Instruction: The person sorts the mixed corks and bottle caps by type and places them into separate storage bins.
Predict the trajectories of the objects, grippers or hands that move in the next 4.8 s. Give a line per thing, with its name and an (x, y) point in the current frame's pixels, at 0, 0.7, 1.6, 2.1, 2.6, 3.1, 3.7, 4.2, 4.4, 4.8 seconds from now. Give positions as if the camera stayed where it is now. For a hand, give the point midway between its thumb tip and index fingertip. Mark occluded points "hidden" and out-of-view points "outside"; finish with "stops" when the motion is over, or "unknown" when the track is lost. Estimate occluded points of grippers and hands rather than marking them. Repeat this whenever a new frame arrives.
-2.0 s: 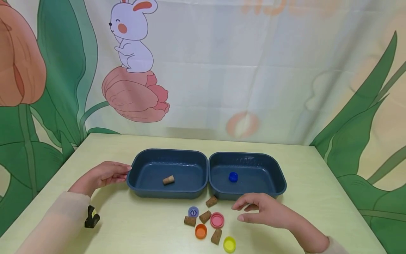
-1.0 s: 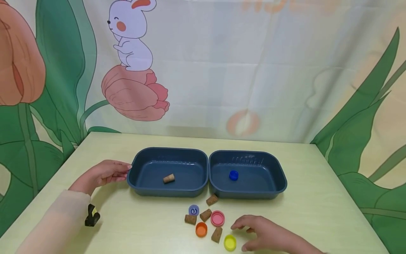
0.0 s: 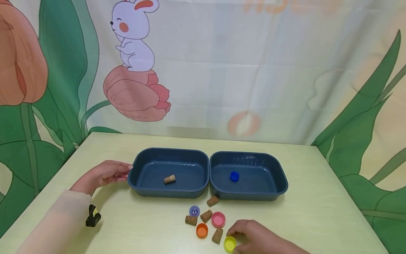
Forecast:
yellow bottle cap: (230, 245) (232, 241) (243, 221) (249, 200) (255, 186) (260, 171) (261, 154) (259, 141) (258, 141) (255, 142)
right hand: (223, 232) (225, 229) (235, 211) (240, 193) (246, 180) (250, 167) (251, 150) (250, 141) (249, 140) (246, 141)

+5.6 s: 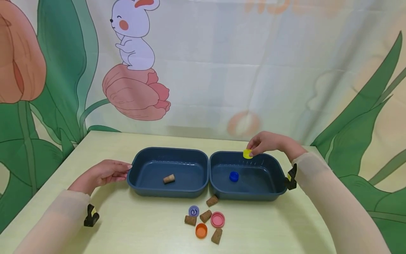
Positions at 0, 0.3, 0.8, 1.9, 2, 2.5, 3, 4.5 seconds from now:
yellow bottle cap: (248, 154) (246, 159) (244, 164) (244, 170) (244, 170) (244, 172) (244, 173) (243, 176)
right hand: (239, 150) (238, 154) (236, 159) (235, 165) (235, 165) (235, 167) (236, 167) (243, 155)

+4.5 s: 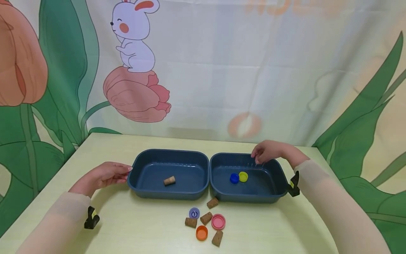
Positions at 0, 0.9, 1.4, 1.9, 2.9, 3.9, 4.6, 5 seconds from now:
right hand: (244, 156) (254, 150) (254, 160) (251, 176) (234, 204) (217, 220) stops

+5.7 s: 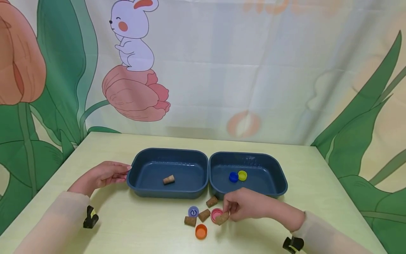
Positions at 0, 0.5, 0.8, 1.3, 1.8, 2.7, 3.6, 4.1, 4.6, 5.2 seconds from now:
brown cork: (223, 219) (222, 199) (221, 185) (219, 161) (211, 134) (186, 126) (174, 135) (167, 145) (167, 153) (166, 157)
right hand: (222, 207) (222, 192) (221, 180) (218, 158) (210, 135) (187, 127) (176, 135) (169, 143) (169, 149) (169, 153)

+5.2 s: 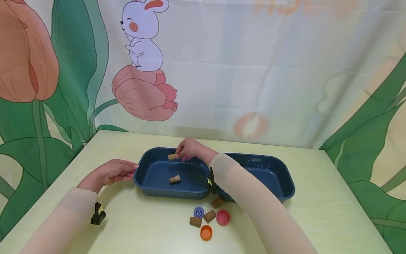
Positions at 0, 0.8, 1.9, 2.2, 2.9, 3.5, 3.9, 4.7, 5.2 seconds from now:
brown cork: (173, 157) (175, 165) (179, 172) stops
right hand: (175, 153) (177, 160) (180, 163) (180, 160) (185, 142) (202, 137) (217, 142) (232, 175) (232, 192)

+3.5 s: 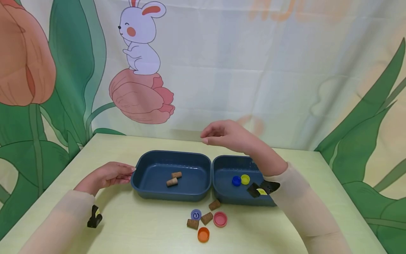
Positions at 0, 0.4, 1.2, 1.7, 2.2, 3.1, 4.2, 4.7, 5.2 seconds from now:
pink bottle cap: (220, 219) (220, 219) (220, 219) (220, 219) (220, 219) (220, 219) (221, 219) (225, 219) (234, 222)
right hand: (198, 139) (213, 144) (228, 176) (229, 194) (223, 207) (216, 209) (216, 210) (220, 209) (226, 213)

